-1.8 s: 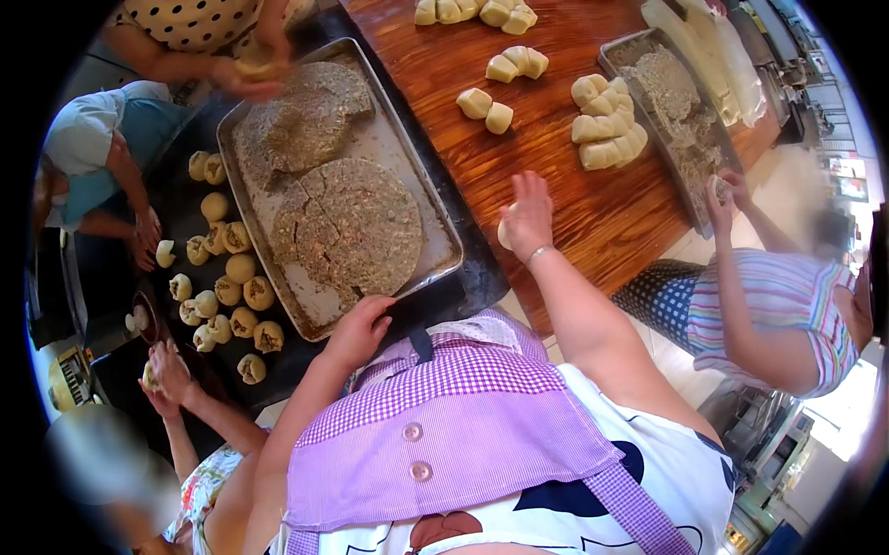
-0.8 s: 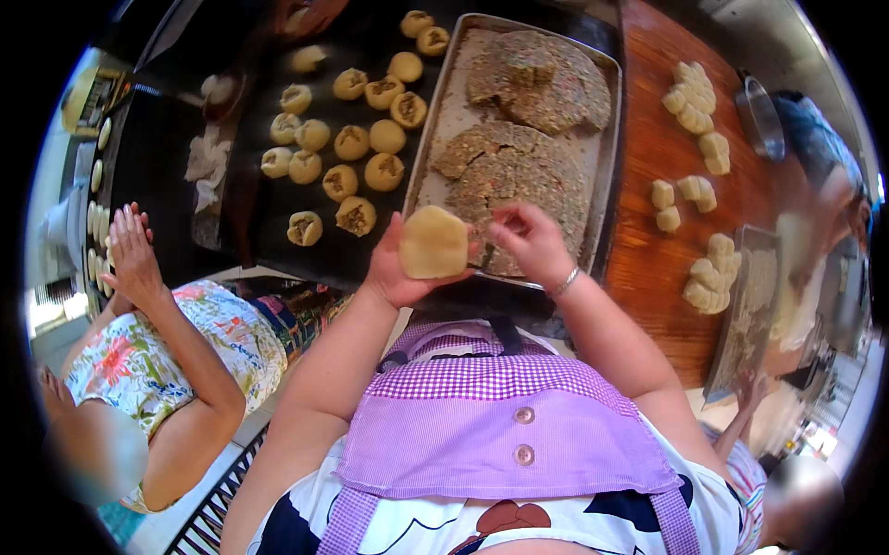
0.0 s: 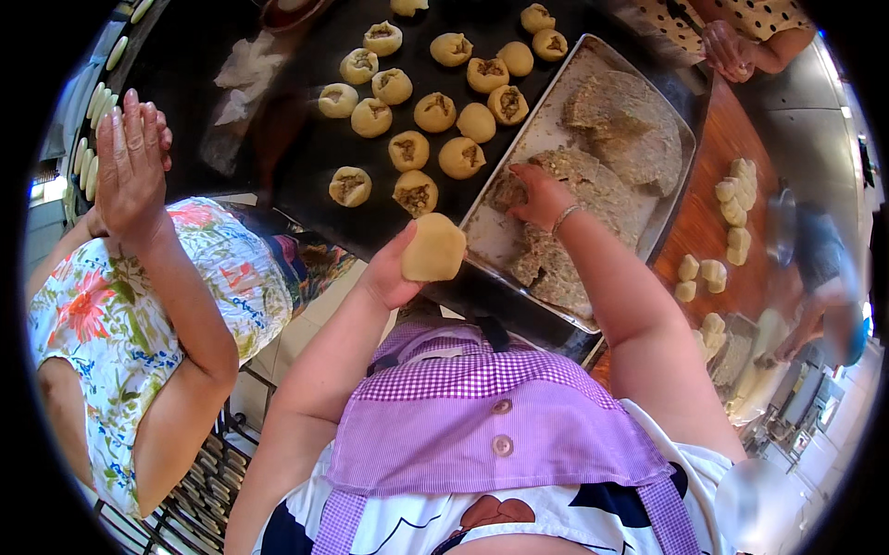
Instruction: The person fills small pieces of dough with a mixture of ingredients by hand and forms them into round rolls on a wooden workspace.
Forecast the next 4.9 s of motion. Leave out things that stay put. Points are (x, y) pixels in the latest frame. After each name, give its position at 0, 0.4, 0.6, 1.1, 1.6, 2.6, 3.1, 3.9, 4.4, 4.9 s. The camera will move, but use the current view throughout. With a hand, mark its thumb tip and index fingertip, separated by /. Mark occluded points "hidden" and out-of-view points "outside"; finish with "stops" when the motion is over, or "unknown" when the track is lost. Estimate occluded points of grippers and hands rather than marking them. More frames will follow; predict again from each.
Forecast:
pale dough piece: (433, 247) (446, 224) (469, 222) (567, 237) (583, 259) (610, 249) (618, 264) (627, 260) (635, 270) hidden
chunk of speckled brown filling: (506, 194) (501, 201) (519, 203) (570, 233) (580, 274) hidden hidden (632, 263) hidden hidden
left hand: (411, 220)/(447, 224) (424, 198)/(449, 200) (443, 181)/(482, 193) (566, 205)/(576, 206) (587, 256)/(585, 242) (617, 248)/(606, 215) (615, 262)/(619, 237) (613, 221)/(629, 213) (629, 256)/(634, 251) (610, 250)/(618, 247)
right hand: (515, 206)/(514, 167) (506, 221)/(507, 183) (519, 226)/(523, 181) (627, 235)/(616, 195) (603, 258)/(592, 243) (635, 254)/(623, 234) (623, 267)/(628, 248) (656, 254)/(651, 239) (630, 270)/(630, 249) (627, 269)/(629, 240)

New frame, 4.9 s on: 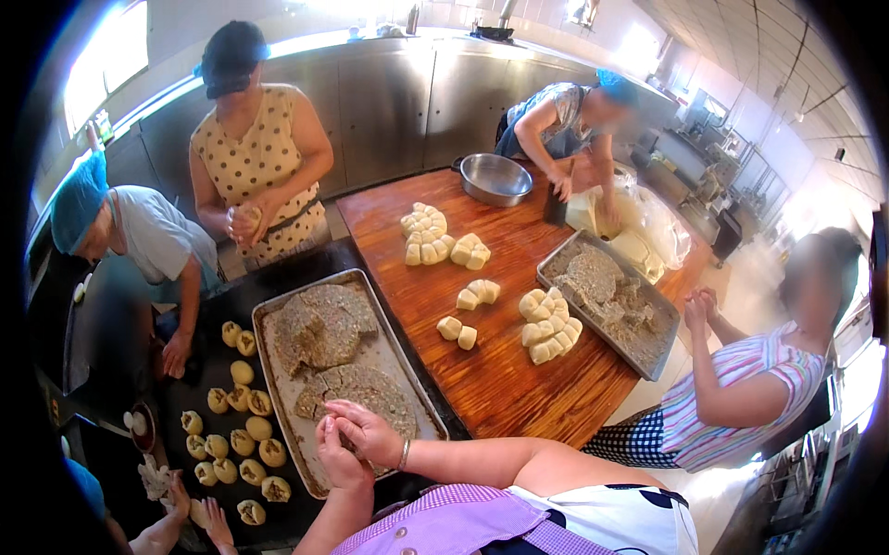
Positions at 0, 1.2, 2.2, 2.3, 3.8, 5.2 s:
pale dough piece: hidden (349, 399) (365, 423) (360, 421) (330, 474) (222, 492)
left hand: (328, 421)/(335, 412) (330, 402)/(346, 383) (366, 433)/(345, 399) (378, 439)/(345, 399) (288, 481)/(291, 467) (311, 473)/(306, 457)
right hand: (339, 420)/(330, 404) (367, 385)/(355, 376) (353, 393)/(331, 393) (349, 398)/(329, 399) (297, 447)/(288, 461) (461, 350)/(472, 317)

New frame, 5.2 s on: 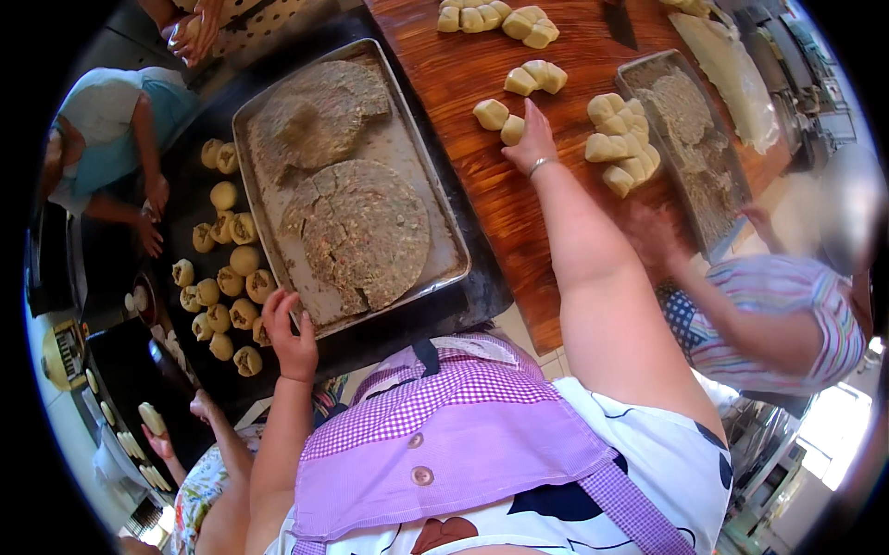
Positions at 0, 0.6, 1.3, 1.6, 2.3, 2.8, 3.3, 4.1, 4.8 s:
pale dough piece: (513, 130) (514, 203) (506, 205) (523, 208) (521, 205) (335, 292) (279, 364) (272, 356) (270, 359)
left hand: (301, 317)/(293, 299) (330, 316)/(328, 299) (341, 311)/(342, 295) (352, 309)/(354, 293) (341, 310)/(341, 296) (298, 302)/(328, 285) (260, 361)/(287, 332) (260, 349)/(280, 327) (259, 351)/(279, 328)
right hand: (503, 147)/(524, 107) (505, 199)/(519, 162) (498, 194)/(516, 162) (475, 209)/(493, 171) (532, 208)/(553, 191) (356, 283)/(356, 263) (308, 233)/(285, 214) (315, 251)/(289, 239) (325, 216)/(296, 197)

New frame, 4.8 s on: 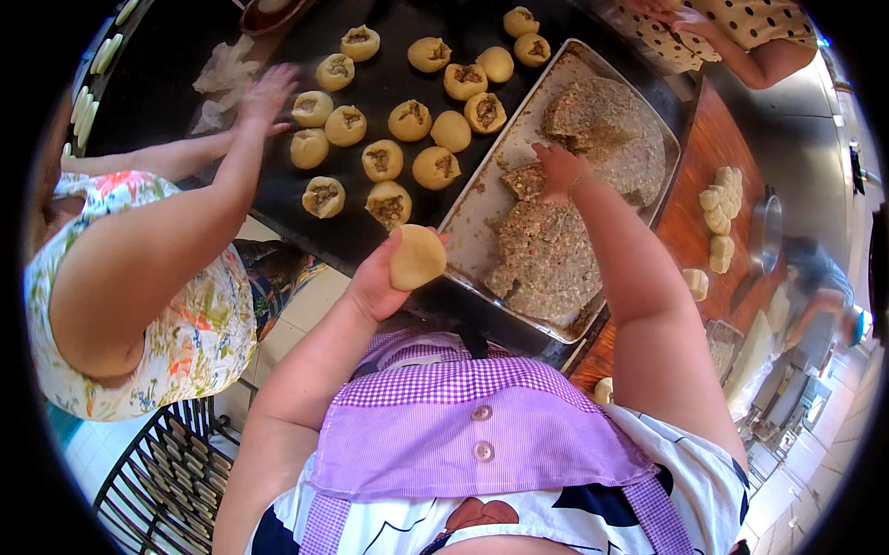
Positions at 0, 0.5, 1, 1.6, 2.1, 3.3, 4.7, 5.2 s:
pale dough piece: (417, 257) (428, 241) (496, 237) (555, 267) (559, 272) (588, 264) (599, 280) (607, 263)
chunk of speckled brown filling: hidden (540, 173) (550, 222) (556, 267) (557, 287) (589, 267) (600, 278) hidden
left hand: (396, 226)/(432, 229) (409, 216)/(434, 214) (470, 194)/(514, 210) (560, 245)/(567, 246) (566, 263)/(575, 258) (588, 243)/(596, 231) (607, 258)/(618, 248) (606, 254)/(617, 230)
right hand: (545, 199)/(537, 152) (543, 197)/(541, 164) (534, 248)/(547, 195) (601, 259)/(564, 236) (583, 268)/(567, 251) (617, 258)/(603, 240) (632, 271)/(619, 252) (616, 265)/(612, 246)

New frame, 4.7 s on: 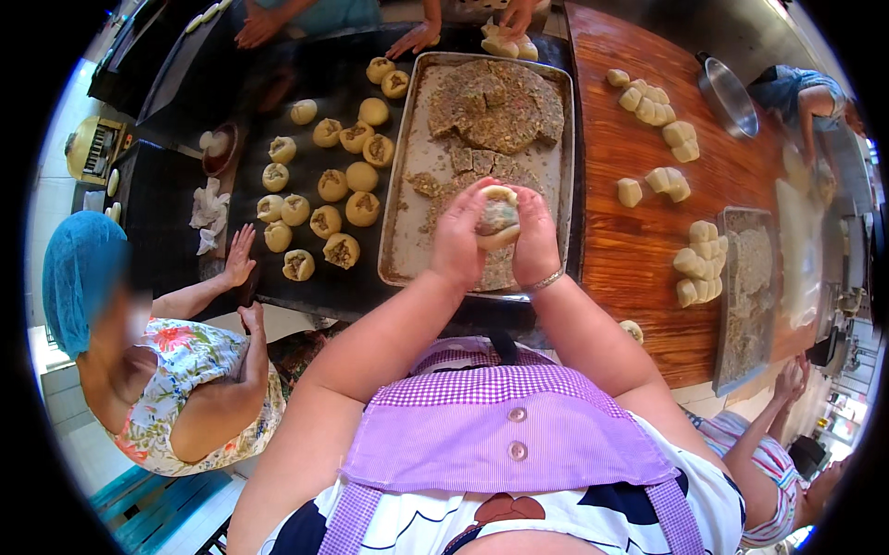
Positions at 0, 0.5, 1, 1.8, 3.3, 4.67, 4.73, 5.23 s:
pale dough piece: (497, 216) (507, 200) (493, 197) (514, 213) (511, 253) (505, 261) (502, 263) (494, 290)
chunk of speckled brown filling: (497, 215) hidden hidden (512, 214) (516, 239) (508, 252) (504, 254) hidden
left hand: (482, 192)/(496, 180) (495, 193)/(496, 169) (480, 192)/(486, 176) (476, 184)/(502, 168) (474, 226)/(477, 202) (530, 278)/(521, 219) (529, 285)/(526, 225) (528, 294)/(508, 234)
right hand: (523, 191)/(510, 184) (511, 196)/(505, 184) (495, 192)/(495, 183) (520, 199)/(519, 179) (530, 223)/(516, 213) (537, 208)/(487, 215) (546, 204)/(484, 214) (524, 214)/(478, 212)

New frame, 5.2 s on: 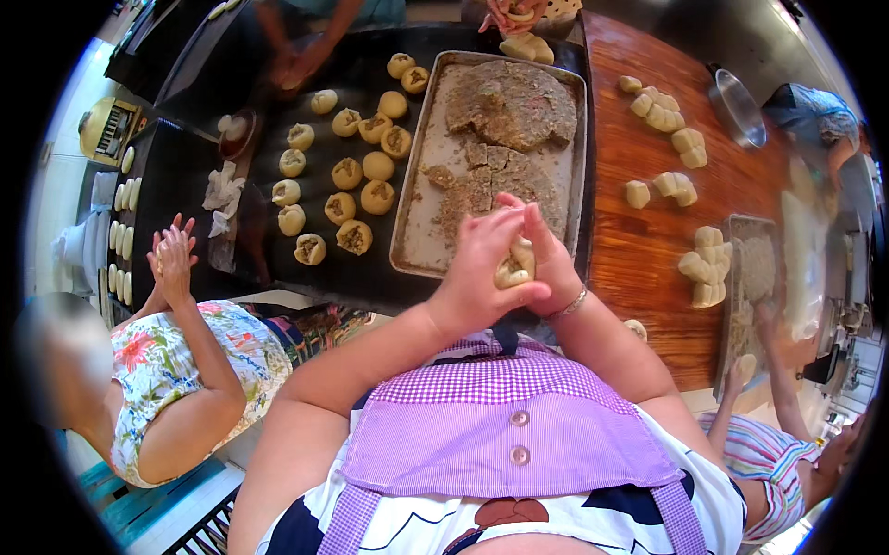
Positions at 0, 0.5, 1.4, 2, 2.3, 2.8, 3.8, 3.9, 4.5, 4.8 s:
pale dough piece: (515, 264) (484, 246) (314, 208) (269, 199) (306, 181) (323, 180) stops
pale dough piece: (638, 194) (638, 194) (638, 194) (638, 194) (638, 194) (636, 194) (609, 271) (612, 271) (597, 280) (601, 278)
left hand: (543, 277)/(525, 219) (506, 256)/(470, 176) (461, 228)/(466, 211) (241, 190)/(245, 179) (288, 162)/(291, 157) (385, 253)/(384, 236) (451, 291)/(457, 276) (448, 291)/(454, 276) (450, 293)/(457, 283) (458, 295)/(465, 283)
right hand: (542, 200)/(496, 199) (517, 189)/(462, 211) (489, 210)/(456, 200) (556, 257)/(546, 251) (626, 271)/(623, 265) (634, 185)/(659, 196) (599, 270)/(618, 253) (605, 262)/(626, 245) (604, 234)/(629, 224) (639, 258)/(659, 258)

